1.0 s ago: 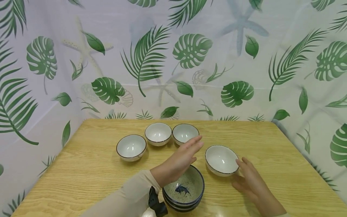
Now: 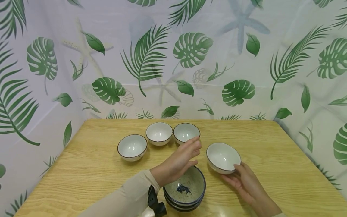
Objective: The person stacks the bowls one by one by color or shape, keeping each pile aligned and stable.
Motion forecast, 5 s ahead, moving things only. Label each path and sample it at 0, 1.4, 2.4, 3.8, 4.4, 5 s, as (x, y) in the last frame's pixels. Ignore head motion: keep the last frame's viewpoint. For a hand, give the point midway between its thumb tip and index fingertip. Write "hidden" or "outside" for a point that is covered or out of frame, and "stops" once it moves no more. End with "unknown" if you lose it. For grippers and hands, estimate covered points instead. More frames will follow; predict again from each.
white bowl with speckled rim: (223, 159) (216, 151) (206, 154) (199, 158) (195, 165) (189, 172)
left hand: (202, 136) (199, 137) (193, 142) (189, 151) (186, 155) (182, 161)
right hand: (236, 157) (232, 146) (224, 147) (215, 153) (210, 158) (204, 165)

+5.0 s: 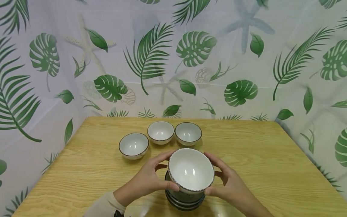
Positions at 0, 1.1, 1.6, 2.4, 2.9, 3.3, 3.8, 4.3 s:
white bowl with speckled rim: (191, 171) (186, 179) stops
left hand: (184, 161) (181, 170) (181, 169) (180, 169) (168, 147) (164, 140) (165, 137) (164, 137)
right hand: (206, 164) (201, 172) (202, 172) (210, 158) (224, 148) (230, 143) (224, 146) (219, 149)

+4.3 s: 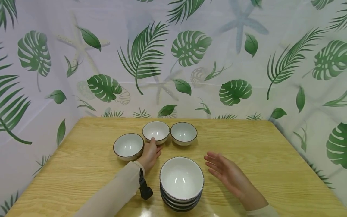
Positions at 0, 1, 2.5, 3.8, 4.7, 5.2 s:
white bowl with dark patterned rim: (156, 133) (156, 132) (158, 131) (165, 133) (175, 134) (177, 135)
left hand: (160, 137) (160, 137) (162, 136) (160, 131) (167, 130) (170, 130)
right hand: (215, 149) (210, 151) (205, 152) (205, 141) (201, 137) (200, 140)

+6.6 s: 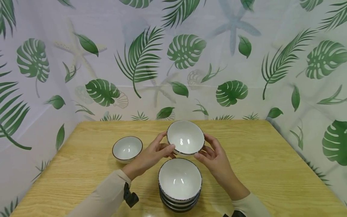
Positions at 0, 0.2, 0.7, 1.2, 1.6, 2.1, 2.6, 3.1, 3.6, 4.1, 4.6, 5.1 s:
white bowl with dark patterned rim: (185, 138) (187, 137) (187, 138) (186, 140) (185, 142) (185, 147) (185, 154) (184, 159) (182, 166) (182, 171) (181, 174) (180, 175)
left hand: (178, 135) (179, 136) (178, 137) (175, 134) (176, 137) (176, 143) (177, 147) (177, 152) (175, 159) (174, 164) (174, 167) (174, 167)
right hand: (201, 141) (203, 140) (203, 140) (202, 140) (201, 142) (200, 145) (201, 149) (201, 153) (198, 160) (198, 165) (197, 167) unknown

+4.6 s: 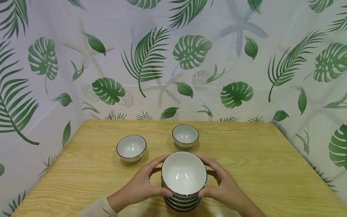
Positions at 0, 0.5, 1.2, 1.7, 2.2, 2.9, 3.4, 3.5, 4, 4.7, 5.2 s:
left hand: (178, 166) (177, 167) (177, 167) (177, 166) (174, 159) (155, 140) (135, 129) (133, 130) (129, 142) stops

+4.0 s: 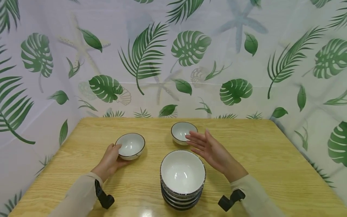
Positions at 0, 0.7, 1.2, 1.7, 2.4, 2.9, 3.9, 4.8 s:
small white bowl with brown rim: (130, 146) (130, 146) (131, 146) (133, 147) (142, 143) (145, 142) (160, 132) (172, 133)
left hand: (127, 141) (128, 141) (129, 143) (131, 142) (140, 138) (143, 136) (156, 126) (167, 127)

